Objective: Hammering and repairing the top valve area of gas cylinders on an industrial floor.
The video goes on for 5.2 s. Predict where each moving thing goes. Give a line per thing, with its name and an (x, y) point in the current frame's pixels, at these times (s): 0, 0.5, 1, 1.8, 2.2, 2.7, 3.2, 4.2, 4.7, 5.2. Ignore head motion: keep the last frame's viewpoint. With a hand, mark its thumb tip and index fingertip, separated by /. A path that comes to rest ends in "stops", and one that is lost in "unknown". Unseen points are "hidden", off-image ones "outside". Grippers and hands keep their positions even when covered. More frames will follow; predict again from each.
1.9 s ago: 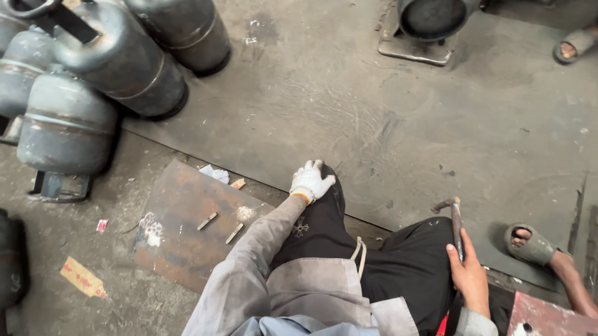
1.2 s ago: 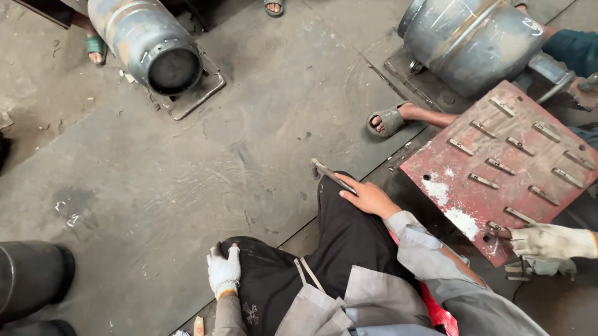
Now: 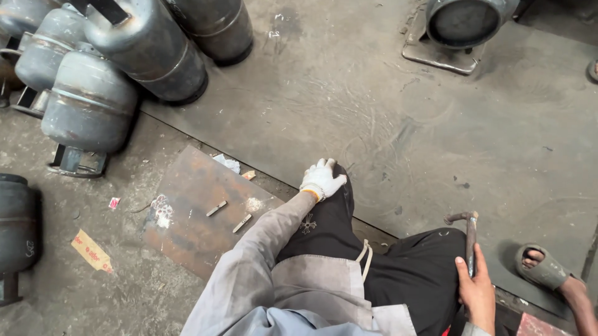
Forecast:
left hand: (345, 180)/(334, 164) (344, 178)/(331, 161) (344, 179)/(331, 161) (343, 179)/(331, 161) (343, 179)/(330, 161) (342, 179)/(329, 162) (342, 178)/(330, 161) (339, 174)/(336, 168) (337, 174)/(333, 161) (352, 186)/(352, 181)

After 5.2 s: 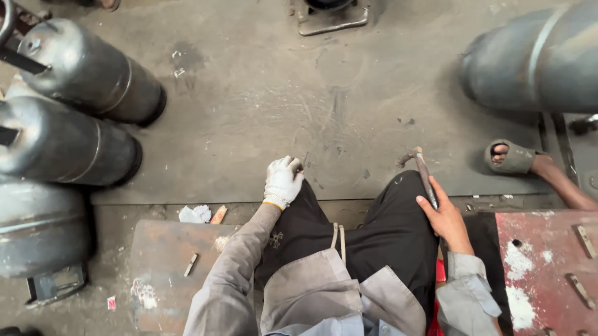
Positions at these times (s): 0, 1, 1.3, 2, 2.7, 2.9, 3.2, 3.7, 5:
metal-handled hammer: (424, 175) (423, 192) (400, 175) (482, 214) (448, 154) (438, 154) (405, 150) hidden (381, 135)
steel gas cylinder with ring handle: (534, 61) (542, 104) (469, 107) (362, 90) (357, 125) (337, 131) (334, 147) (344, 138) (344, 138)
small steel stamping punch: (210, 258) (210, 258) (210, 258) (210, 258) (210, 258) (210, 258) (210, 258) (198, 243) (348, 126)
left hand: (302, 174)/(299, 170) (553, 147)/(551, 123) (520, 161)/(508, 143) (398, 37)/(385, 27) (416, 172)/(405, 157) (393, 147)/(381, 137) (360, 176)/(348, 162) (211, 249)/(197, 243) (354, 130)/(353, 122)
right hand: (419, 199)/(433, 177) (412, 206)/(425, 182) (408, 210)/(412, 200) (473, 258)/(493, 229) (445, 207)/(462, 174) (436, 206)/(451, 171) (416, 195)/(424, 160) (401, 200)/(409, 213) (387, 184)/(390, 153)

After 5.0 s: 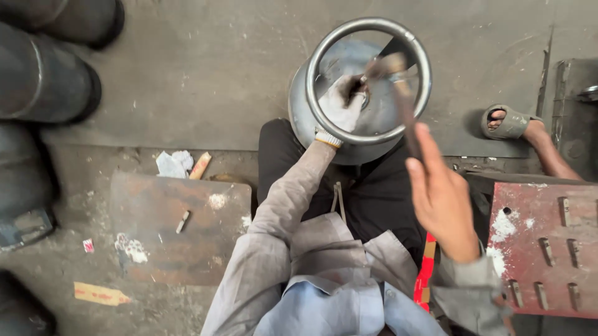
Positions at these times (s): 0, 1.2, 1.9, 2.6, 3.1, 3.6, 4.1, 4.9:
metal-handled hammer: (405, 107) (413, 96) (418, 118) (451, 127) (471, 159) (466, 158) (454, 156) (450, 148)
steel gas cylinder with ring handle: (348, 103) (348, 103) (348, 103) (348, 103) (348, 103) (342, 94) (312, 69) (309, 93)
small steel stamping punch: (356, 87) (218, 221) stops
small steel stamping punch: (183, 221) (170, 192) (356, 77) (335, 89) (175, 198) hidden hidden (185, 219)
left hand: (363, 93)/(362, 83) (178, 200)/(170, 193) (361, 83)/(359, 73) (332, 108)/(329, 96) (200, 215)/(177, 196) (292, 124)/(304, 84) (303, 113)/(273, 110) (361, 163)/(338, 162)
right hand: (405, 167)/(412, 131) (421, 171)/(436, 142) (421, 171)/(433, 137) (440, 190)/(450, 152) (447, 190)/(472, 169) (448, 192)/(468, 171) (439, 183)/(455, 163) (438, 175)/(453, 153)

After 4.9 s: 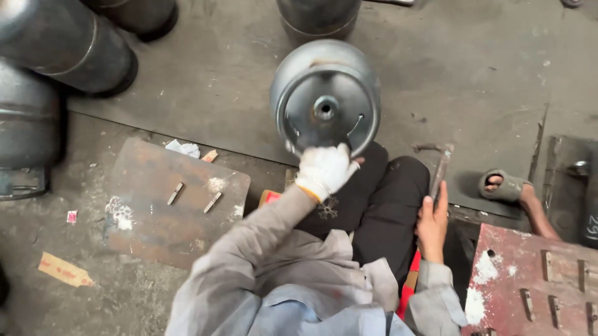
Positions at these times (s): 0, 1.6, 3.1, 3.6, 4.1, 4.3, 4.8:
metal-handled hammer: (439, 175) (439, 174) (467, 172) (408, 138) (417, 134) (420, 133) (410, 152)
steel gas cylinder with ring handle: (324, 98) (151, 4) stops
steel gas cylinder with ring handle: (319, 17) outside (381, 110) (359, 109) (363, 100) stops
small steel stamping punch: (212, 203) (212, 203) hidden hidden (206, 168) (229, 160) (367, 87)
left hand: (361, 160)/(339, 157) outside (352, 125)/(356, 94) (343, 137)/(350, 98) (207, 177)/(196, 167) (225, 169)/(223, 157) (373, 91)/(373, 79)
right hand: (425, 197)/(441, 181) (425, 196)/(442, 184) (443, 197)/(466, 185) (406, 183)/(416, 154) (414, 193)/(417, 180) (410, 183)/(423, 160) (407, 194)/(424, 168)

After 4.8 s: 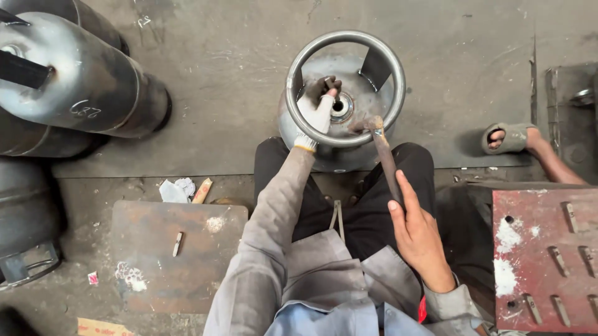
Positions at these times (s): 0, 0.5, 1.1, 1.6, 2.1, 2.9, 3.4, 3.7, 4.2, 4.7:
metal-handled hammer: (385, 157) (376, 120) (364, 121) (389, 129) (386, 123) (382, 113) (507, 55) (395, 125) (394, 137) (462, 152)
small steel stamping punch: (331, 85) (336, 87) (332, 103) (222, 215) (205, 247) stops
small steel stamping punch: (178, 244) (178, 244) (178, 244) (178, 244) (146, 234) (331, 77) (332, 80) (313, 88) (180, 236) hidden
left hand: (333, 93)/(331, 80) (337, 96)/(336, 82) (336, 107)/(335, 96) (217, 228)/(212, 219) (169, 228)/(163, 221) (335, 84)/(333, 75) (338, 90)/(337, 80) (317, 101)/(314, 89) (193, 236)/(183, 227) (299, 124)/(303, 96)
right hand: (392, 203)/(404, 170) (384, 168)/(391, 134) (387, 173)/(405, 137) (392, 187)/(395, 151) unknown

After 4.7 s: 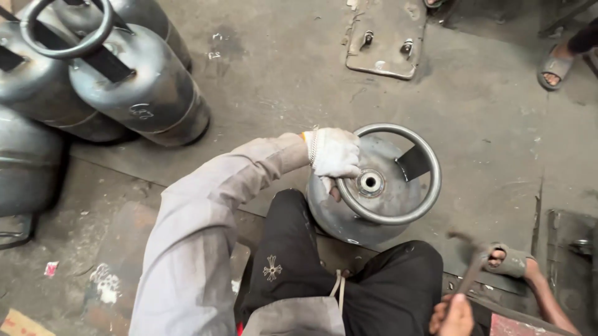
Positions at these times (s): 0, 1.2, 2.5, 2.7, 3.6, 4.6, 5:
metal-handled hammer: (472, 268) (445, 244) (453, 276) (431, 270) (428, 263) (480, 264) (437, 248)
steel gas cylinder with ring handle: (366, 189) (290, 83) (216, 45) stops
left hand: (337, 193)/(348, 171) (274, 77)/(257, 83) (284, 177)/(282, 176) (299, 200)/(292, 199) (313, 221)/(309, 212) (313, 214)/(309, 206) (306, 215)/(305, 208)
right hand: (463, 293)/(448, 295) (434, 260)/(432, 272) (436, 290)/(434, 305) (419, 282)/(423, 291) (413, 275)/(421, 284) (473, 289)/(451, 269) (419, 263)/(424, 255)

